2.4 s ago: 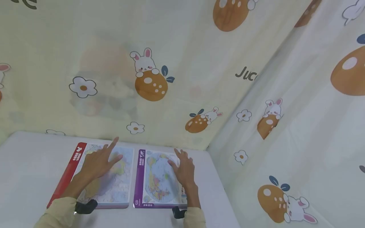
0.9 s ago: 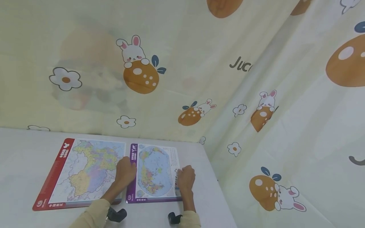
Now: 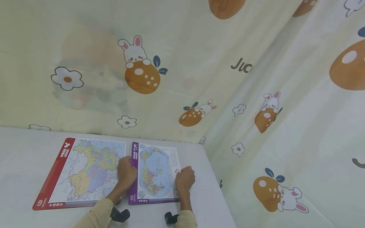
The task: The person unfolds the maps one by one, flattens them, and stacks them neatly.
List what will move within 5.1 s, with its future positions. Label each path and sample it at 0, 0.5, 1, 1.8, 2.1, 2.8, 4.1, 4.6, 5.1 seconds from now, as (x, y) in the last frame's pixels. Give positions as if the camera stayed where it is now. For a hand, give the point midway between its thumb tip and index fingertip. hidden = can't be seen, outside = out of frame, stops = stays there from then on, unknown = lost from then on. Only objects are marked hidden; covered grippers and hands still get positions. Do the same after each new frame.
purple-edged folding world map: (155, 172) (155, 172) (156, 172) (154, 170) (153, 168) (149, 164) (141, 165) (142, 166) (144, 166)
left hand: (139, 160) (138, 160) (138, 160) (133, 158) (130, 156) (113, 152) (81, 151) (78, 151) (77, 153)
right hand: (187, 169) (188, 171) (189, 169) (191, 166) (192, 165) (198, 162) (206, 170) (212, 169) (215, 168)

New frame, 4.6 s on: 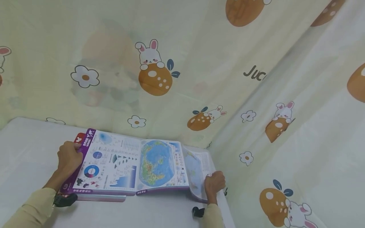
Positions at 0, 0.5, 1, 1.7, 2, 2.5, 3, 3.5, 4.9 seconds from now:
red-edged folding China map: (100, 198) (100, 198) (100, 198) (100, 198) (100, 198) (100, 198) (100, 198) (89, 197) (89, 195)
left hand: (89, 147) (88, 148) (88, 149) (88, 149) (88, 149) (88, 149) (85, 140) (91, 139) (87, 149)
right hand: (217, 176) (221, 174) (221, 173) (222, 173) (222, 174) (221, 174) (200, 164) (169, 180) (170, 175)

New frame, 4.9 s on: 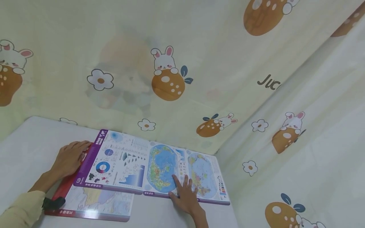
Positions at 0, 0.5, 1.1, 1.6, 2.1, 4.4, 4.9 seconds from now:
purple-edged folding world map: (157, 167) (156, 169) (157, 169) (157, 177) stops
red-edged folding China map: (98, 195) (97, 197) (97, 198) (96, 198) (97, 199) (99, 206) (104, 205)
left hand: (98, 149) (96, 152) (93, 154) (83, 165) (78, 175) (72, 193) (76, 194)
right hand: (178, 180) (178, 180) (180, 176) (148, 193) (143, 196) (146, 207) (159, 206)

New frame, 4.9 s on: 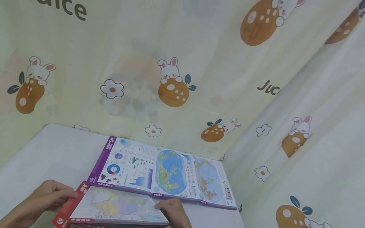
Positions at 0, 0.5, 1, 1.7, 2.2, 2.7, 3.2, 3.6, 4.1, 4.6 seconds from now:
red-edged folding China map: (114, 205) (118, 208) (125, 196) (137, 178) (143, 171) (147, 167) (146, 167) (147, 167) (147, 167) (152, 167)
left hand: (90, 193) (88, 197) (99, 185) (117, 169) (125, 162) (129, 159) stops
right hand: (166, 206) (173, 204) (171, 195) (176, 183) (179, 176) (181, 171) (180, 172) (180, 172) (181, 172) (187, 171)

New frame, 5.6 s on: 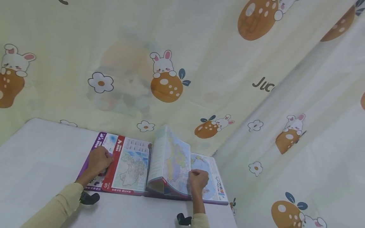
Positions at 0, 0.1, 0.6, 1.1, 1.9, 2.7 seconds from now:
left hand: (119, 156) (119, 156) (119, 155) (108, 155) (98, 153) unknown
right hand: (197, 170) (199, 170) (205, 173) (211, 177) (221, 179) unknown

